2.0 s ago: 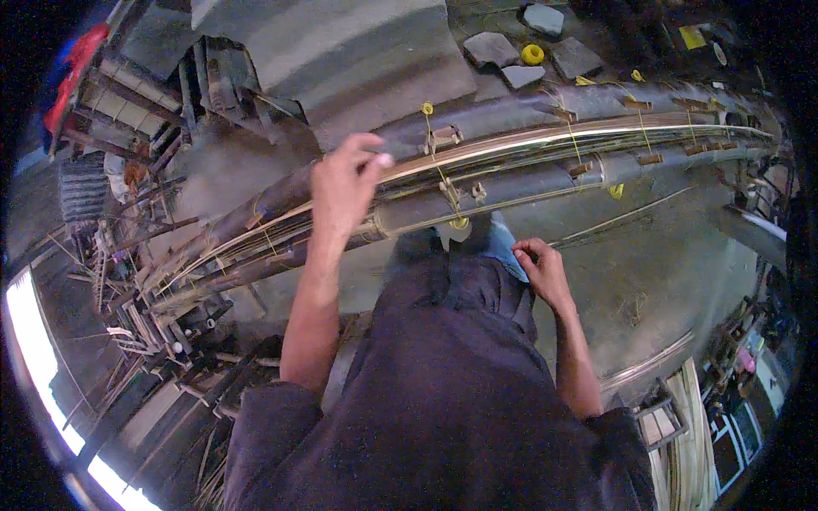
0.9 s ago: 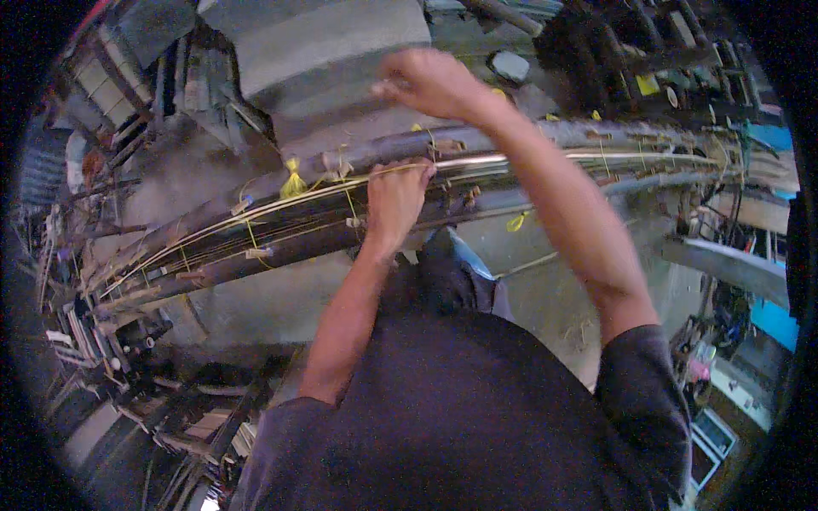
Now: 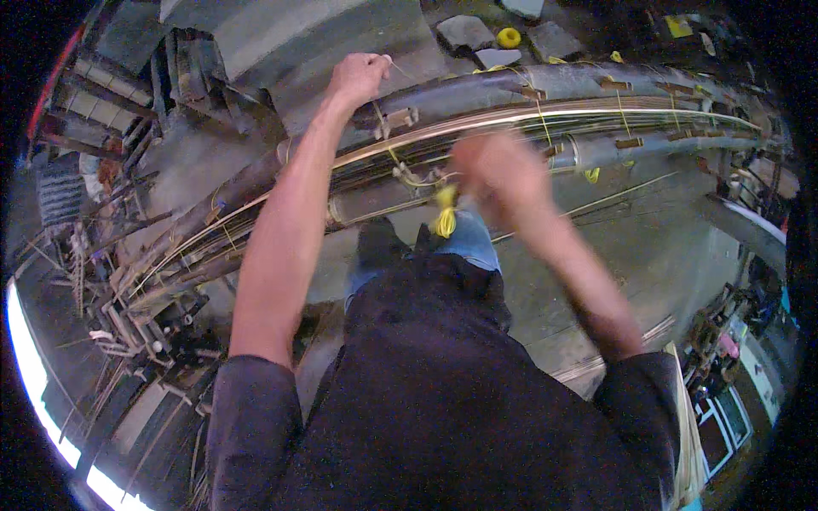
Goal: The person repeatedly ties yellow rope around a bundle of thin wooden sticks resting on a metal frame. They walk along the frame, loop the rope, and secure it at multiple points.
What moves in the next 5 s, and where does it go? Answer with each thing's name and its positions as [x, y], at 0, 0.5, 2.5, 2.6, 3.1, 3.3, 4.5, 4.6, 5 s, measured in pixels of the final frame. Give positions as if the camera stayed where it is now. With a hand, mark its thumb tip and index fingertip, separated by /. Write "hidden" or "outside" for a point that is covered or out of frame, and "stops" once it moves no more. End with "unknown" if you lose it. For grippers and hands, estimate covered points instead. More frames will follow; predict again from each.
yellow twine bundle: [445, 217] hidden hidden hidden hidden [434, 204] stops
yellow twine bundle: [299, 145] [337, 100] stops
yellow twine bundle: hidden hidden hidden hidden hidden hidden [266, 34] [299, 270] [303, 251]
yellow twine bundle: hidden hidden hidden hidden hidden hidden [254, 172] [229, 145] [215, 152]
left hand: [385, 58]/[378, 72] [418, 138]/[413, 135] [230, 220]/[237, 212] [231, 225]/[239, 217] [224, 237]/[231, 230] [232, 198]/[238, 190] [316, 171]/[315, 168] [311, 180]/[312, 175] [306, 91]/[316, 101]
right hand: [454, 187]/[442, 171] [438, 256]/[443, 250] [430, 136]/[439, 129] [434, 130]/[443, 125] [443, 136]/[453, 127] [471, 125]/[478, 118] [270, 119]/[275, 116] [308, 254]/[314, 254] [315, 269]/[320, 263]

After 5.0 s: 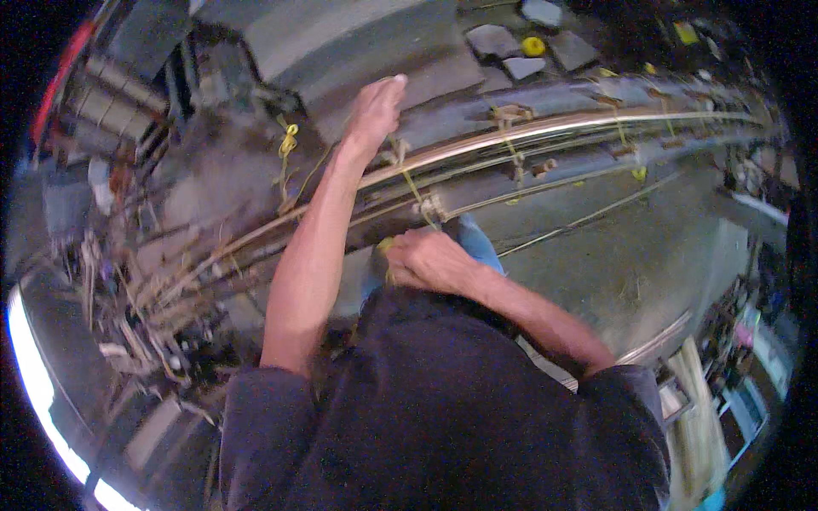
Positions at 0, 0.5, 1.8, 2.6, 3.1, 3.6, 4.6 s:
yellow twine bundle: [511, 201] [511, 201] [492, 232] [518, 206] hidden hidden hidden
yellow twine bundle: [288, 139] [273, 164] hidden hidden hidden hidden hidden
yellow twine bundle: hidden hidden hidden hidden [340, 372] [250, 182] hidden
left hand: [394, 83]/[400, 95] [265, 45]/[252, 16] [510, 88]/[492, 91] [310, 84]/[304, 72] [310, 224]/[307, 207] [314, 211]/[310, 205] [186, 186]/[195, 176]
right hand: [401, 267]/[407, 261] [410, 252]/[403, 243] [511, 214]/[512, 214] [550, 248]/[556, 231] [293, 301]/[290, 290] [249, 160]/[256, 172] [223, 443]/[204, 428]

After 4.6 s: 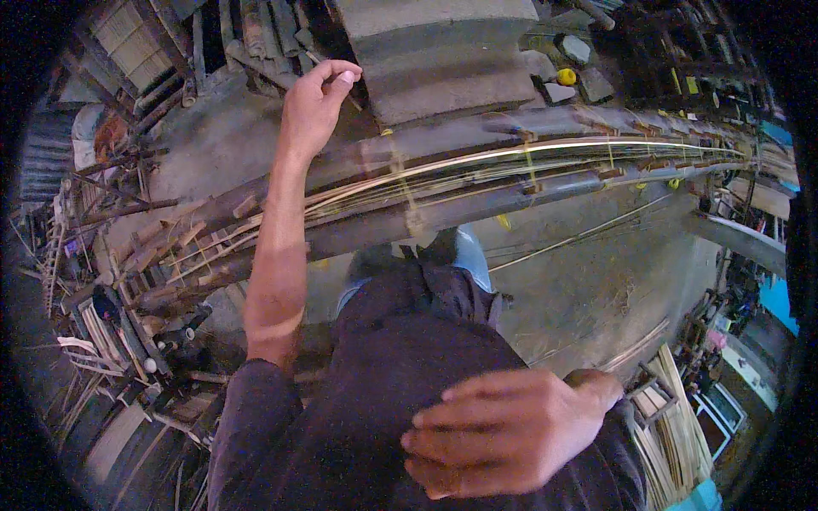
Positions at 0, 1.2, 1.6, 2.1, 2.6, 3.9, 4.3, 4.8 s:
yellow twine bundle: hidden [318, 153] [194, 210] stops
yellow twine bundle: hidden hidden hidden hidden [234, 164] [207, 155] [198, 183] [212, 238]
yellow twine bundle: hidden hidden hidden hidden [179, 140] hidden hidden [223, 324]
left hand: [352, 69]/[357, 67] [391, 182]/[393, 187] [358, 89]/[354, 87] [293, 220]/[290, 202] [283, 213]/[286, 210] [184, 155]/[185, 145] [178, 163]/[180, 168] [196, 248]/[202, 240]
right hand: [459, 473]/[426, 463] [372, 269]/[381, 266] [388, 312]/[375, 286] [233, 267]/[229, 262] [253, 267]/[268, 264] [287, 207]/[271, 195] [286, 259]/[276, 247] [226, 308]/[238, 307]

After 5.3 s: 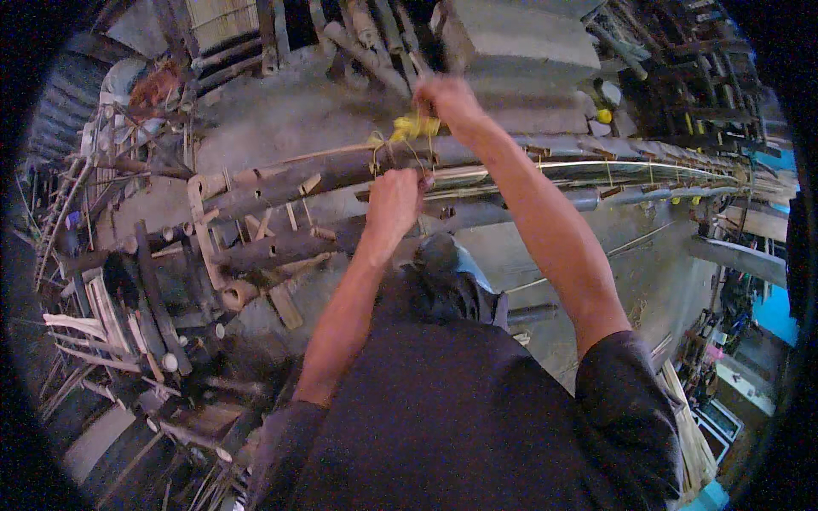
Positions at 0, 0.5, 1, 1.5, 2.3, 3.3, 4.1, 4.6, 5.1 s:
yellow twine bundle: [377, 241] [376, 293] [401, 267] [424, 242] [424, 242] [424, 242] [424, 242] hidden hidden
yellow twine bundle: [412, 128] [443, 100] [424, 132] [424, 132] [424, 132] [424, 132] hidden hidden hidden
yellow twine bundle: hidden hidden hidden [322, 131] [374, 122] hidden hidden hidden hidden
left hand: [425, 181]/[416, 184] [408, 97]/[397, 112] [351, 131]/[346, 129] [375, 184]/[369, 186] [367, 192]/[362, 192] [362, 111]/[357, 125] [353, 175]/[340, 171] [345, 219]/[345, 193] [401, 315]/[404, 313]
right hand: [419, 80]/[414, 98] [405, 291]/[412, 287] [379, 278]/[372, 263] [363, 137]/[385, 130] [393, 77]/[386, 93] [345, 301]/[357, 296] [357, 266]/[364, 265] [400, 183]/[397, 189] [506, 321]/[517, 316]

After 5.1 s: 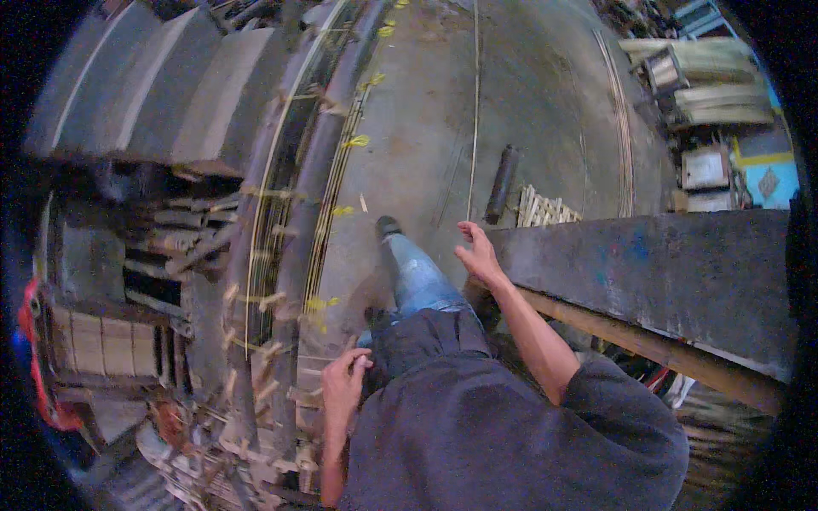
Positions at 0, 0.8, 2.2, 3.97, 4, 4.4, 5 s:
long thin bamboo strip: [477, 77] [479, 130] outside hidden hidden hidden hidden
left hand: [362, 360]/[365, 355] [397, 79]/[381, 70] [314, 194]/[318, 206] outside outside outside outside
right hand: [456, 243]/[460, 227] [480, 171]/[480, 177] [400, 132]/[401, 123] [504, 48]/[504, 55] [505, 55]/[506, 62] [525, 52]/[527, 58] outside

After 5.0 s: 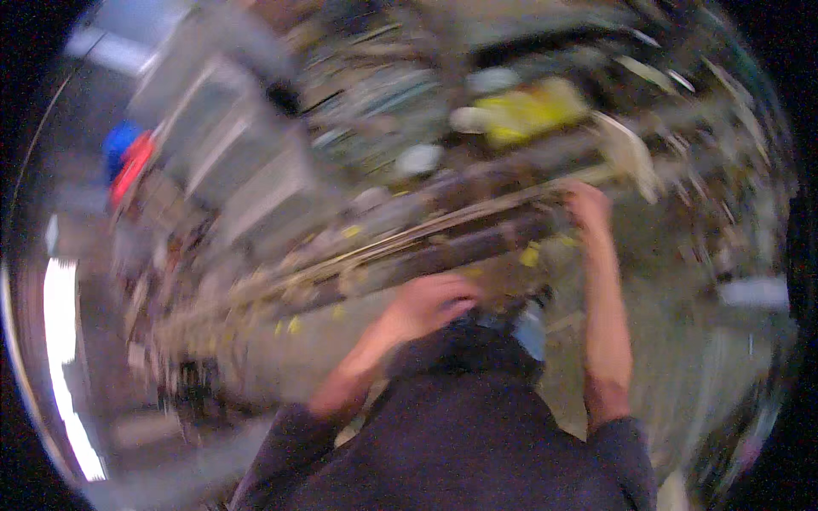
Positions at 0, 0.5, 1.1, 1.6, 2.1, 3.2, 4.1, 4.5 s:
long thin bamboo strip: hidden [399, 227] [397, 233] [434, 199] [444, 205] [362, 252] [385, 243] [441, 221]
left hand: [471, 308]/[479, 297] [527, 181]/[523, 172] [480, 205]/[462, 169] [471, 196]/[466, 211] [475, 196]/[466, 211] [490, 188]/[481, 158] [540, 254]/[536, 181] [492, 199]/[490, 214]
right hand: [576, 186]/[568, 188] [618, 125]/[604, 114] [685, 114]/[669, 115] [634, 56]/[627, 92] [522, 140]/[513, 168] [665, 101]/[653, 93] [686, 99]/[671, 94] [563, 121]/[586, 148]

